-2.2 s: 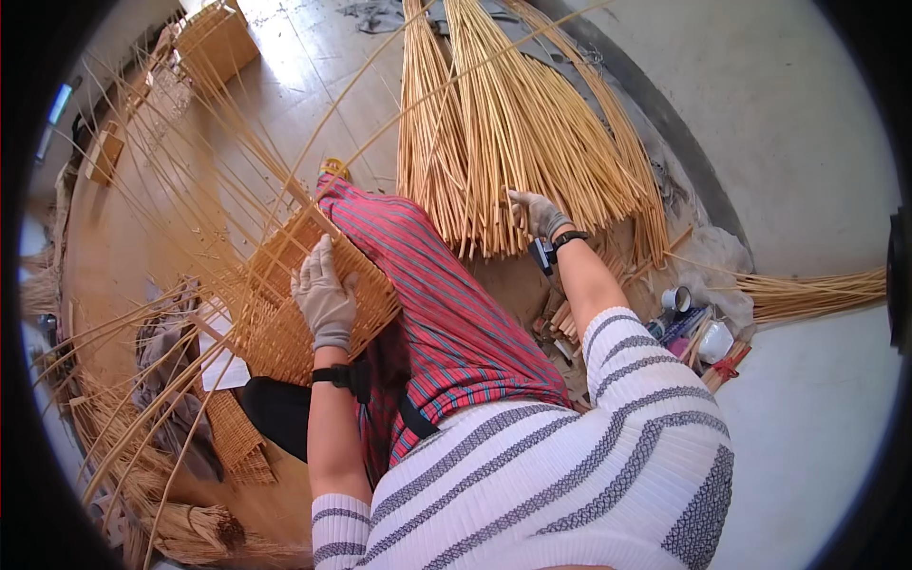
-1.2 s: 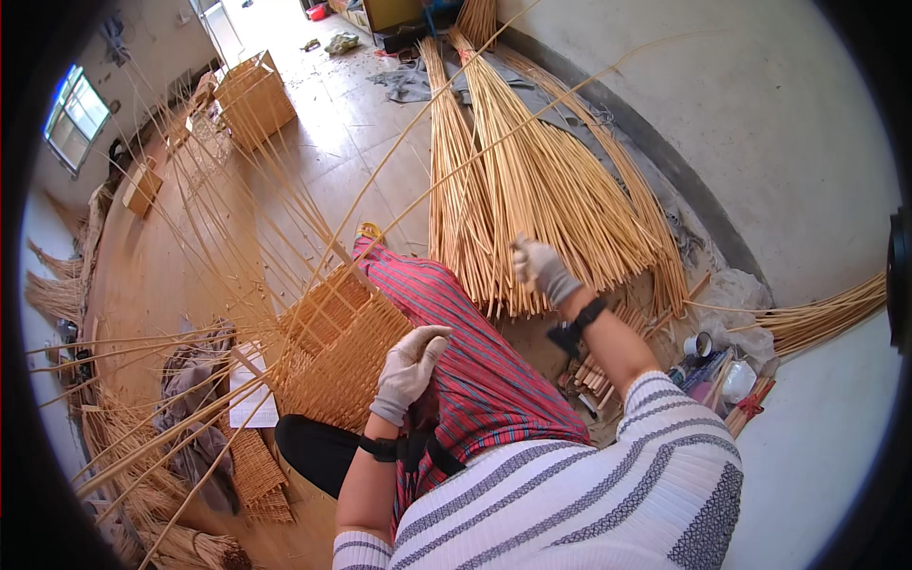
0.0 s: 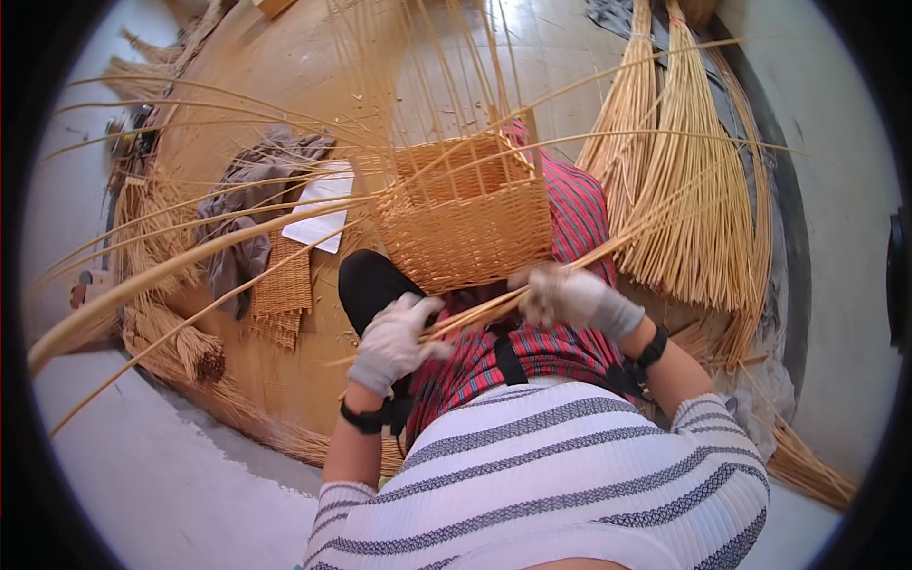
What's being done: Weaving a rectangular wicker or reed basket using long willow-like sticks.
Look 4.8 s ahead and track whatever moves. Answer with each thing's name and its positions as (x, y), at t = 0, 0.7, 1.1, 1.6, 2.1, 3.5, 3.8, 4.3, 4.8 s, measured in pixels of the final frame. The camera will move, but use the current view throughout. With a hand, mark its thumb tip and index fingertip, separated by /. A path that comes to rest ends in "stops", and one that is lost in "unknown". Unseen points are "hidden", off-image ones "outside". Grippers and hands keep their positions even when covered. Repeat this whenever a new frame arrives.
unfinished rectangular wicker basket: (463, 211) (471, 217) (479, 224) (469, 209) (473, 206) (457, 208) stops
long willow stick: hidden hidden hidden hidden (525, 206) (607, 148) (491, 52) (596, 152) (608, 156)
left hand: (452, 352)/(437, 306) (412, 166)/(376, 147) (417, 200)/(400, 168) (441, 227)/(422, 180) (431, 239)/(441, 232) (522, 177)/(520, 181) (516, 171)/(519, 183) (519, 177)/(494, 158) (546, 206)/(529, 155)
right hand: (532, 280)/(515, 287) (368, 80)/(368, 69) (422, 152)/(404, 142) (499, 146)/(498, 121) (573, 209)/(576, 193) (614, 124)/(610, 123) (494, 65)/(489, 61) (593, 139)/(581, 139) (596, 150)/(586, 148)

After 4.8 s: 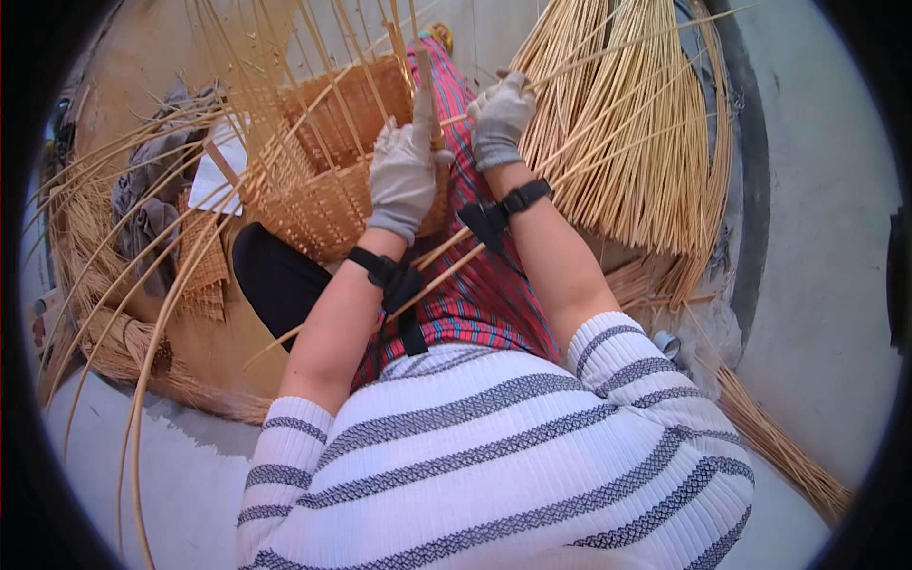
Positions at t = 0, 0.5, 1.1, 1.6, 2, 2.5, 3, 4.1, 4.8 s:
unfinished rectangular wicker basket: (339, 160) (324, 154) (328, 142) (326, 147) (330, 148) (320, 157) (352, 142) (351, 160) (313, 182)
small bunch of willow sticks: (449, 256) (449, 256) (449, 256) (449, 256) (449, 256) (449, 256) (449, 256) (428, 284) (458, 291)
long willow stick: (530, 85) (479, 38) (509, 56) (537, 38) (508, 28) (233, 131) (229, 136) hidden hidden
long willow stick: hidden hidden hidden hidden hidden hidden hidden (400, 317) (363, 367)
left hand: (446, 152)/(418, 94) (424, 86)/(403, 74) (436, 99)/(416, 83) (432, 88)/(406, 60) (433, 87)/(416, 73) (362, 81)/(355, 67) (307, 86)/(311, 86) (383, 308)/(382, 293) (358, 248)/(354, 235)
right hand: (517, 76)/(504, 73) (476, 27)/(460, 32) (494, 45)/(475, 55) (549, 39)/(501, 38) (510, 21)/(471, 51) (392, 10)/(392, 8) (389, 90)/(410, 55) (409, 89)/(423, 74) (395, 236)/(378, 226)

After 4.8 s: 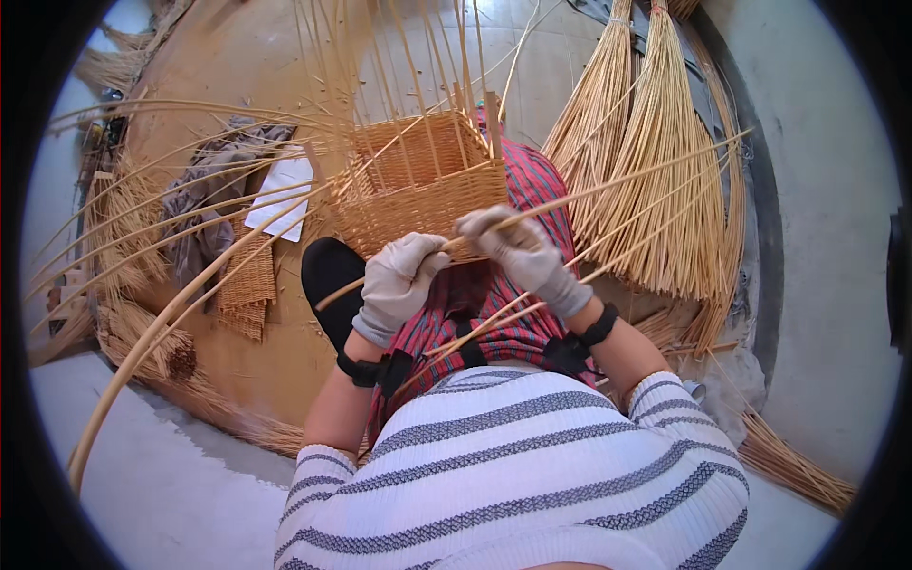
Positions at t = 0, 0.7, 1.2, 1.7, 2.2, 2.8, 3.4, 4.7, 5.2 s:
long willow stick: (534, 212) (594, 159) (584, 137) (430, 16) (575, 142) (600, 115) (600, 115) (586, 110) (601, 95)
long willow stick: hidden hidden hidden hidden hidden (518, 217) (576, 146) (583, 125) (638, 109)
left hand: (438, 256)/(437, 244) (412, 209)/(396, 171) (460, 167)/(459, 176) (452, 162)/(451, 184) (461, 167)/(460, 178) (407, 255)/(409, 247) (382, 195)/(372, 181) (440, 164)/(436, 183) (456, 137)/(452, 136)
right hand: (482, 236)/(467, 229) (586, 159)/(590, 159) (573, 141)/(578, 141) (424, 47)/(429, 10) (574, 142)/(567, 140) (533, 214)/(532, 203) (568, 142)/(574, 141) (545, 137)/(544, 127) (550, 132)/(564, 123)

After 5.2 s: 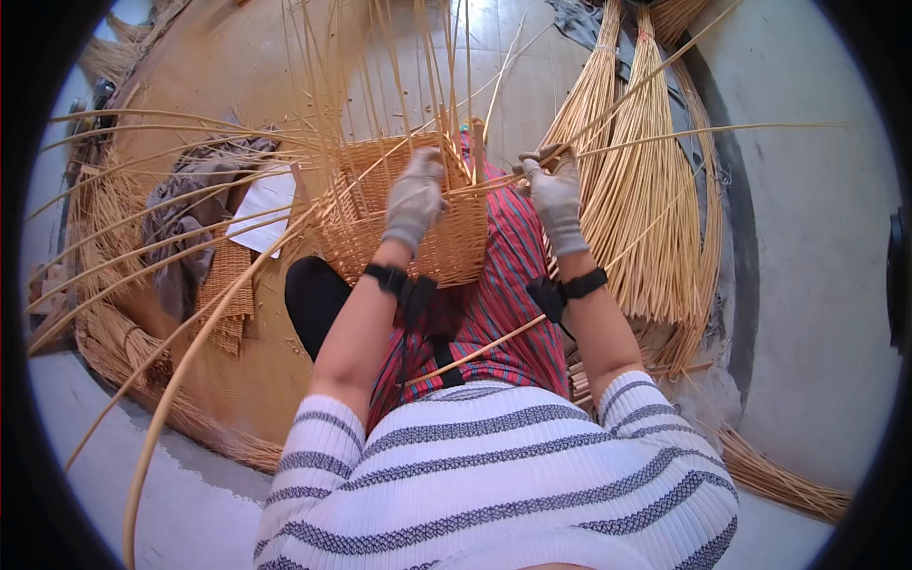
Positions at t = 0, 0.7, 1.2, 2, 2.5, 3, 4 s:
long willow stick: (584, 131) (527, 155) (536, 133) (536, 133) (536, 133) (536, 133) hidden
long willow stick: (620, 145) (621, 172) (582, 168) stops
long willow stick: (539, 321) (539, 321) (498, 249) (509, 206) (516, 200) (333, 81) (518, 161)
left hand: (440, 164)/(435, 163) (463, 188)/(463, 171) (384, 271)/(394, 266) (385, 275)/(394, 275) (393, 209)/(390, 212) (385, 195)/(388, 212) (388, 184)/(386, 207)
right hand: (531, 162)/(545, 153) (507, 155)/(516, 140) (499, 247)/(501, 237) (493, 194)/(490, 194) (480, 197)/(491, 195) (358, 105)/(348, 73) (468, 181)/(472, 174)

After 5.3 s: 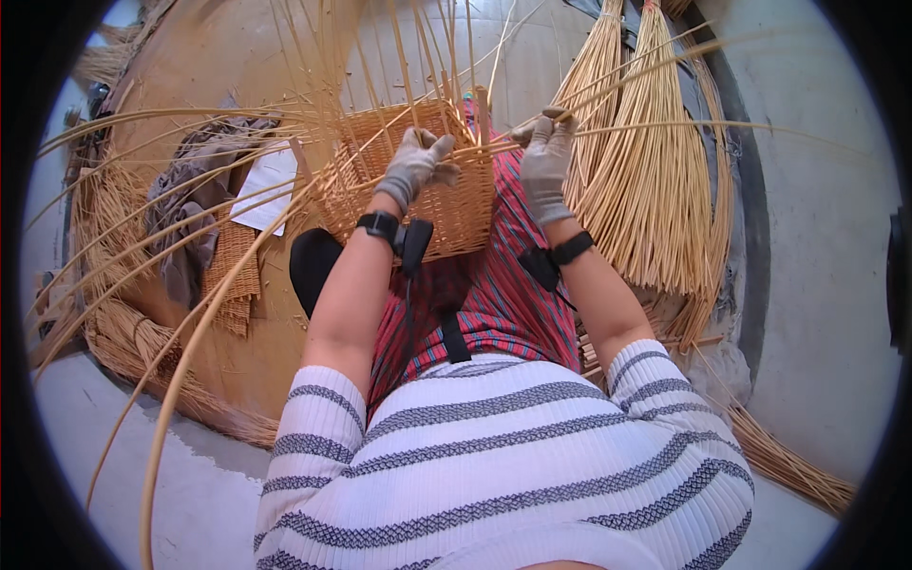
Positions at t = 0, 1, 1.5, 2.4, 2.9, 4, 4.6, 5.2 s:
unfinished rectangular wicker basket: (406, 182) (439, 178) (439, 175) (436, 164) (414, 181) (413, 173) stops
long willow stick: hidden (609, 197) (611, 191) (559, 208) (513, 154) (507, 156) (508, 123) (416, 71)
left hand: (450, 133)/(439, 148) (371, 193)/(373, 160) (376, 192)/(371, 161) (366, 238)/(366, 244) (332, 197)/(320, 190) (331, 197)/(320, 191) (367, 171)/(372, 180) (379, 168)/(378, 179)
right hand: (540, 123)/(542, 122) (580, 264)/(582, 260) (582, 252)/(584, 253) (464, 232)/(463, 220) (487, 149)/(493, 149) (470, 159)/(481, 158) (467, 136)/(479, 132) (410, 89)/(416, 56)

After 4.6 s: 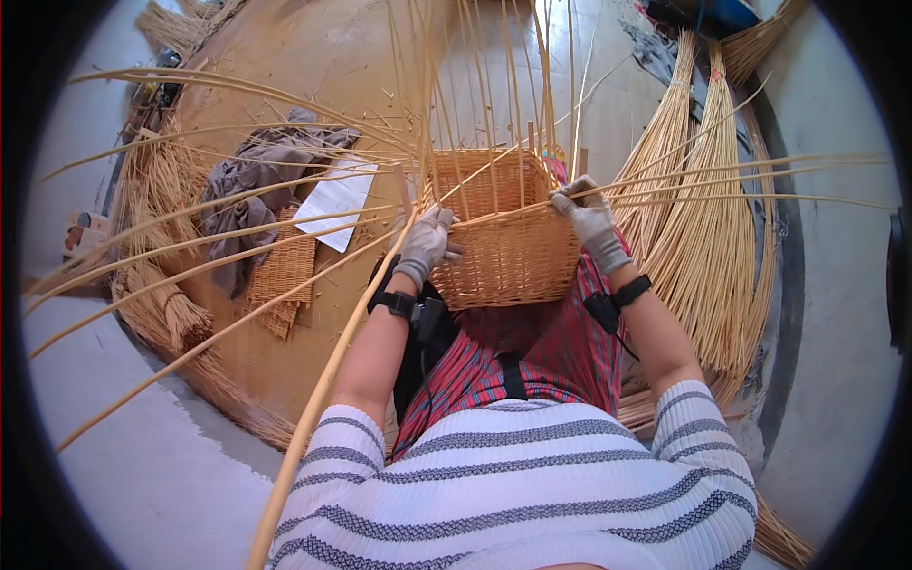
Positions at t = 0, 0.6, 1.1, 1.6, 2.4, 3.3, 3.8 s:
long willow stick: (591, 191) (514, 124) (575, 180) (553, 138) (593, 192) (614, 97) (647, 171)
left hand: (451, 212)/(453, 221) (462, 211)/(458, 221) (469, 205)/(452, 219) (513, 203)/(506, 215) (522, 192)/(507, 201) (554, 189)/(549, 214) (577, 230)/(571, 173)
right hand: (552, 197)/(563, 196) (509, 142)/(518, 111) (550, 203)/(537, 200) (548, 180)/(556, 156) (585, 191)/(580, 188) (609, 107)/(608, 98) (648, 151)/(649, 140)

